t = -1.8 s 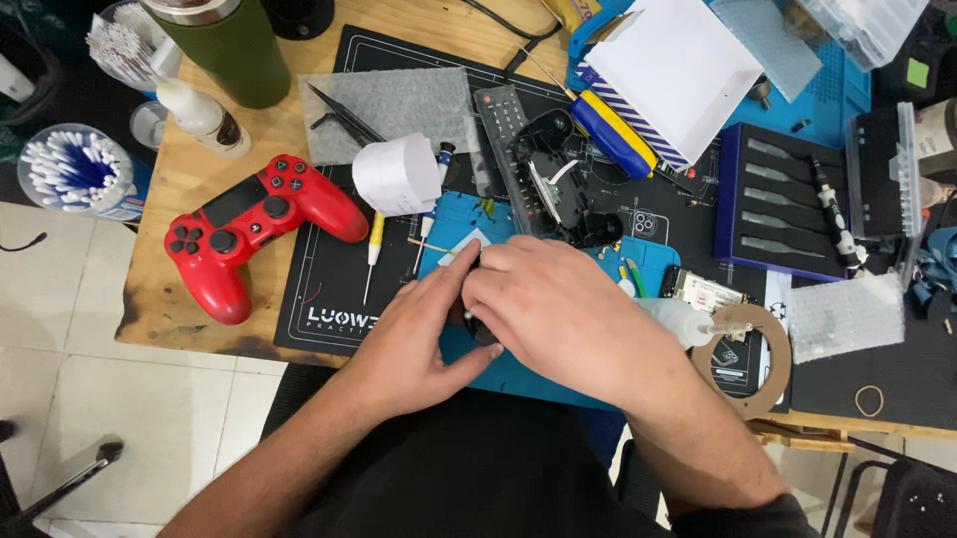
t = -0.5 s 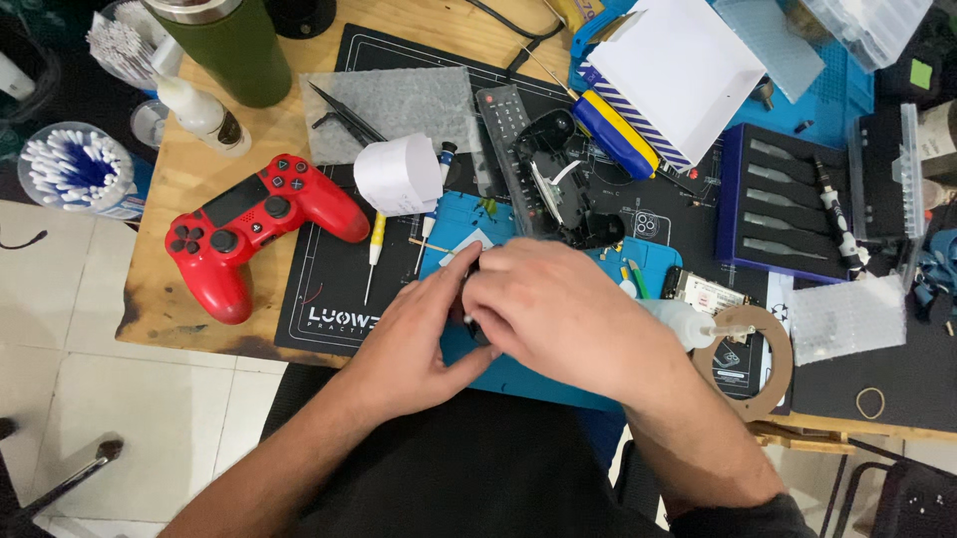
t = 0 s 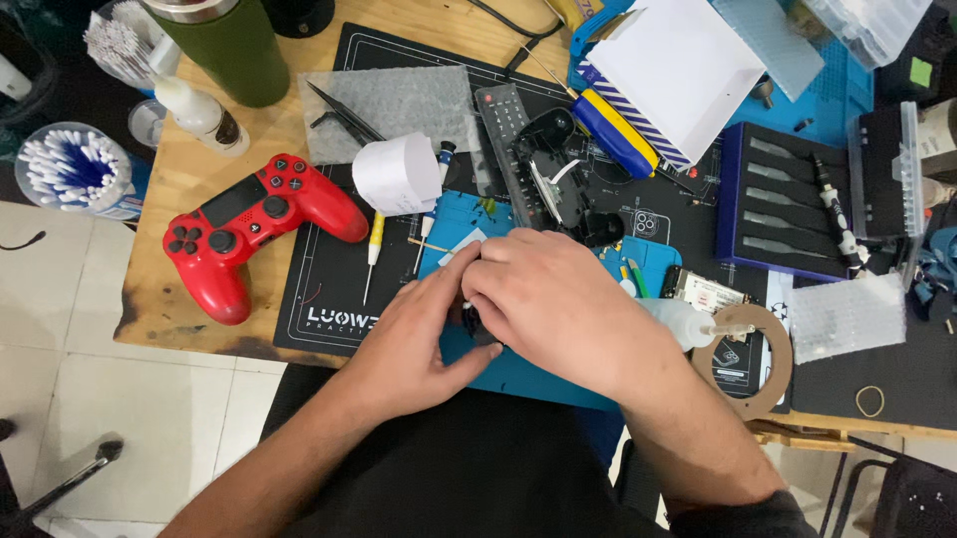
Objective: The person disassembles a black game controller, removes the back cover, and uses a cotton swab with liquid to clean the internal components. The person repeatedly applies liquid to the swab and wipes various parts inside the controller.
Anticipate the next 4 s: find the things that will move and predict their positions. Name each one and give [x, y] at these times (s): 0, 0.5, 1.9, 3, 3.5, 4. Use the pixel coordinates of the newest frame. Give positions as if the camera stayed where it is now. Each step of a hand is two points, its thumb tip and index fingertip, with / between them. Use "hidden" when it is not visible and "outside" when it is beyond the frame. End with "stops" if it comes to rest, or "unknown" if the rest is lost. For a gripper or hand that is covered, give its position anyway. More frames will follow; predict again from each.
blue-stemmed cotton swab: [468, 305] [468, 307] hidden [490, 284] [497, 283] [482, 296]
opened black game controller: [480, 321] [480, 321] [479, 322] [495, 318] [504, 318] [488, 320]
right hand: [474, 296]/[494, 306] [476, 296]/[493, 310] [473, 301]/[493, 318] [475, 288]/[483, 288] [484, 290]/[492, 289] [471, 294]/[489, 300]

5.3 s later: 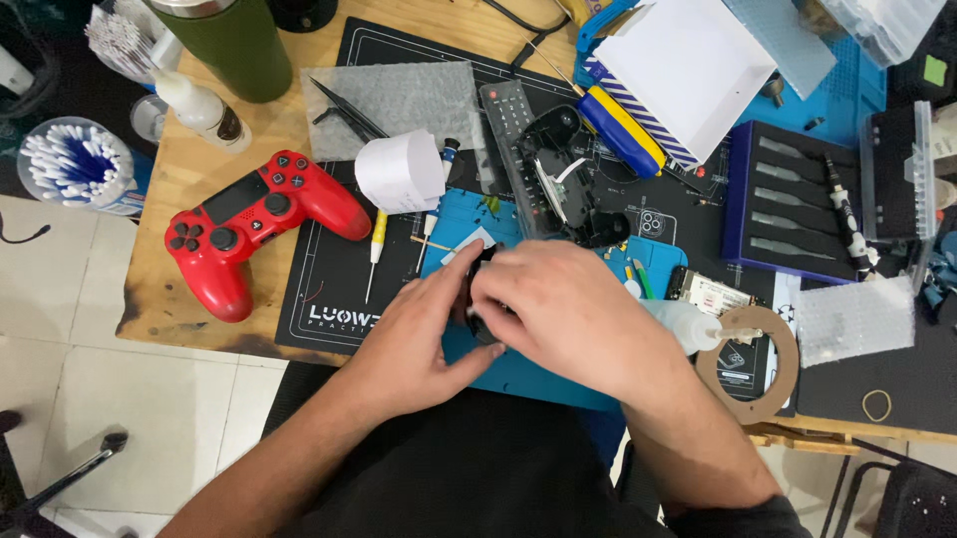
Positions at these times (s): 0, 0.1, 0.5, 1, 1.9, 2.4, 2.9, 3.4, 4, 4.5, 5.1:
blue-stemmed cotton swab: [475, 317] [474, 318] hidden hidden hidden hidden hidden [503, 297] [583, 349] [572, 354] [540, 337]
opened black game controller: [483, 320] [482, 318] [480, 318] [481, 318] [482, 319] [480, 318] [481, 317] [492, 311] [536, 309] stops
left hand: [500, 348]/[482, 244] [500, 346]/[484, 244] [500, 345]/[483, 244] [496, 347]/[482, 243] [497, 347]/[480, 240] [498, 346]/[482, 244] [499, 347]/[482, 244] [498, 348]/[481, 243] [509, 353]/[479, 243] [497, 350]/[479, 264] [505, 358]/[468, 273]
right hand: [478, 302]/[496, 317] [476, 311]/[495, 325] [479, 297]/[499, 314] [480, 298]/[497, 317] [480, 298]/[492, 309] [481, 307]/[498, 329] [476, 297]/[499, 315] [475, 298]/[486, 309] [573, 351]/[569, 345] [566, 359]/[561, 351] [547, 343]/[543, 342]

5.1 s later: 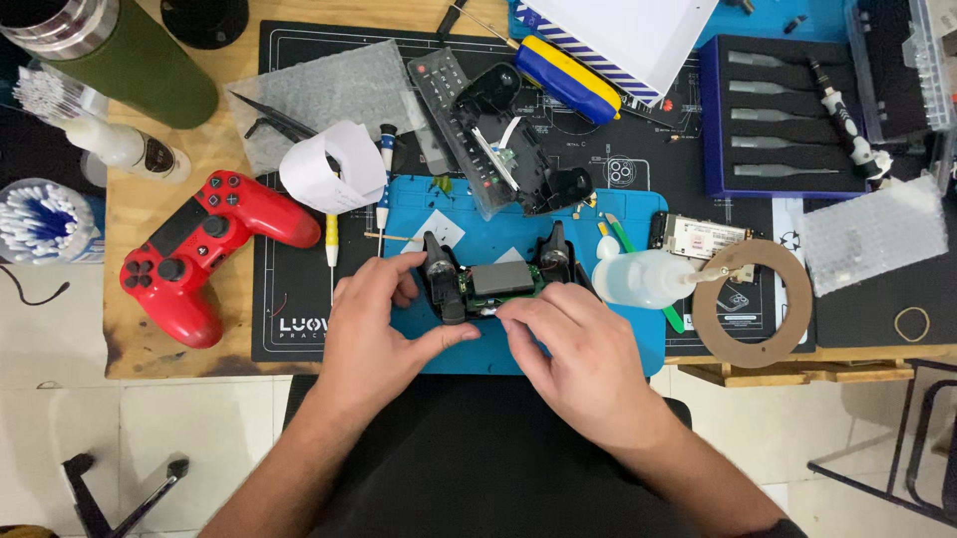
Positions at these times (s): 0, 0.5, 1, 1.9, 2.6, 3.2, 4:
blue-stemmed cotton swab: [499, 312] [483, 312] [499, 309] [481, 307] [484, 306] [485, 305] [523, 302]
right hand: [508, 317]/[504, 317] [498, 317]/[491, 314] [512, 311]/[504, 310] [498, 305]/[489, 313] [506, 301]/[498, 312] [505, 300]/[496, 310] [527, 300]/[517, 301]

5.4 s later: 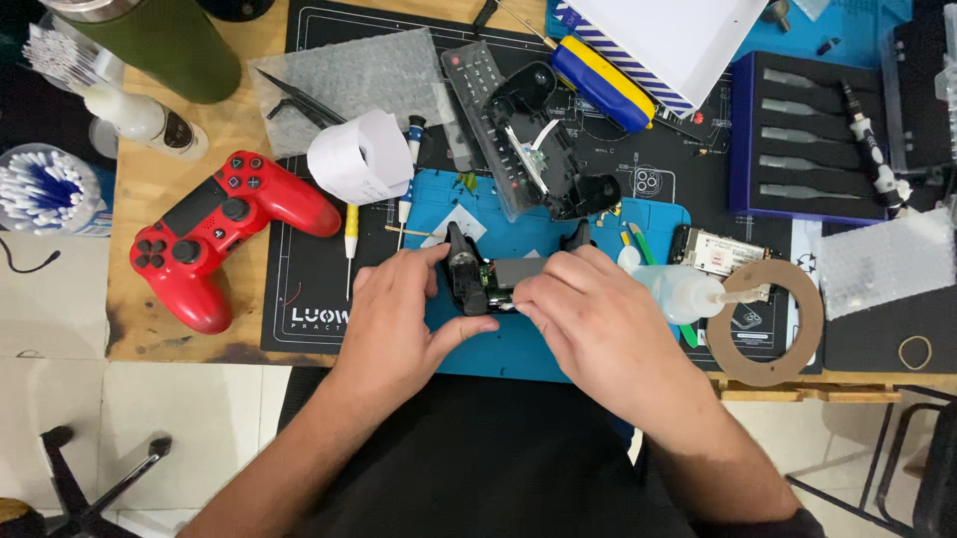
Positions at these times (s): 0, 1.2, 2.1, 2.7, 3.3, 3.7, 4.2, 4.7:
blue-stemmed cotton swab: [511, 305] [595, 373] [591, 393] [549, 301] [556, 321] [552, 322] [546, 327] [512, 318]
translucent squeeze bottle with needle tip: [679, 293] [679, 293] [679, 293] [671, 309] [802, 395] [796, 392] [815, 363] [683, 303]
opened black game controller: [513, 276] [522, 277] [539, 277] stops
left hand: [486, 326]/[445, 251] [492, 325]/[447, 246] [570, 397]/[575, 389] [529, 297]/[533, 292] [539, 324]/[541, 318] [535, 326]/[534, 320] [530, 328]/[527, 324] [493, 321]/[494, 321]
right hand: [524, 302]/[523, 306] [590, 374]/[584, 378] [580, 401]/[603, 388] [630, 331]/[668, 275] [778, 425]/[810, 355] [769, 422]/[803, 356] [808, 418]/[865, 338] [645, 320]/[683, 269]

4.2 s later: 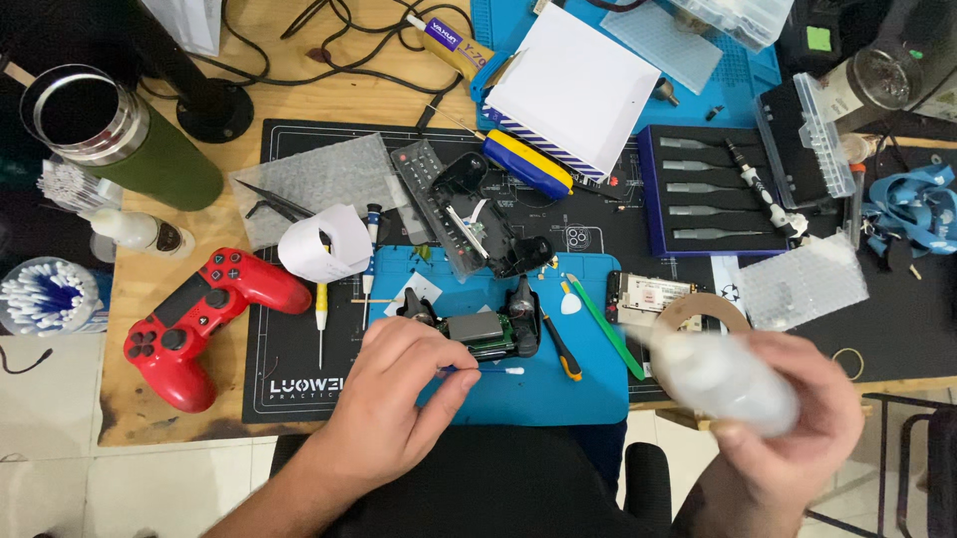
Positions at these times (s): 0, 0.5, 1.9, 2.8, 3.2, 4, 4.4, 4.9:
blue-stemmed cotton swab: [484, 371] [458, 366] [494, 367] [463, 355] [464, 354] hidden hidden [468, 352]
translucent squeeze bottle with needle tip: [718, 380] [614, 339] stops
left hand: [470, 373]/[469, 370] [440, 371]/[442, 370] [468, 372]/[457, 329] [464, 366]/[459, 328] stops
right hand: [723, 430]/[761, 354] [589, 358]/[614, 308] [501, 379]/[493, 365] [472, 361]/[472, 356] [468, 358]/[475, 354] [465, 350]/[463, 351] [470, 349]/[471, 351] [476, 345]/[473, 347]

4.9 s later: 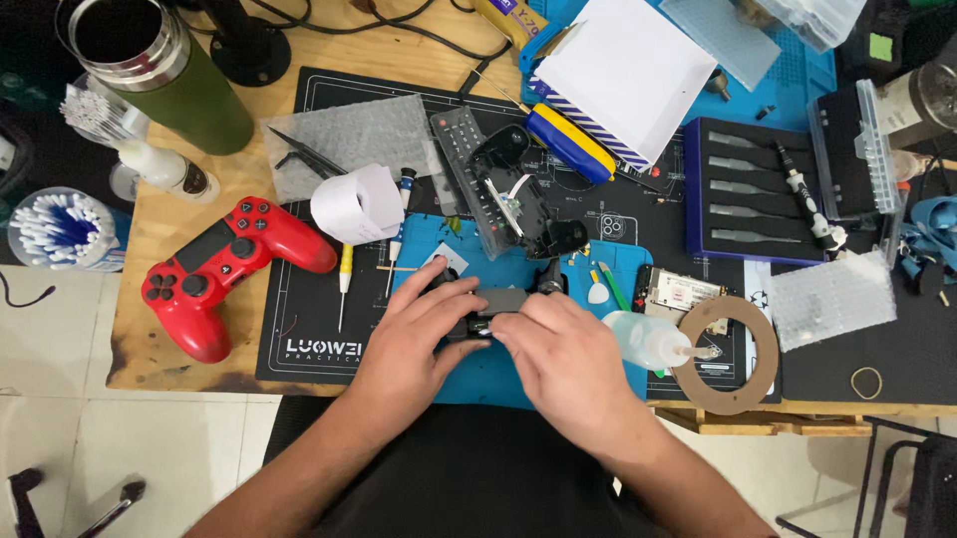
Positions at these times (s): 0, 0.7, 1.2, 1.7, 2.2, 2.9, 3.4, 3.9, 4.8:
blue-stemmed cotton swab: [492, 333] [483, 334] [529, 322] [558, 358] [562, 364] [515, 332] [486, 329] [502, 331] [509, 330]
right hand: [502, 328]/[497, 329] [502, 328]/[488, 329] [533, 328]/[529, 321] [551, 363]/[546, 353] [552, 368]/[549, 354] [525, 342]/[519, 335] [499, 339]/[500, 345] [510, 341]/[517, 351] [492, 329]/[482, 331]

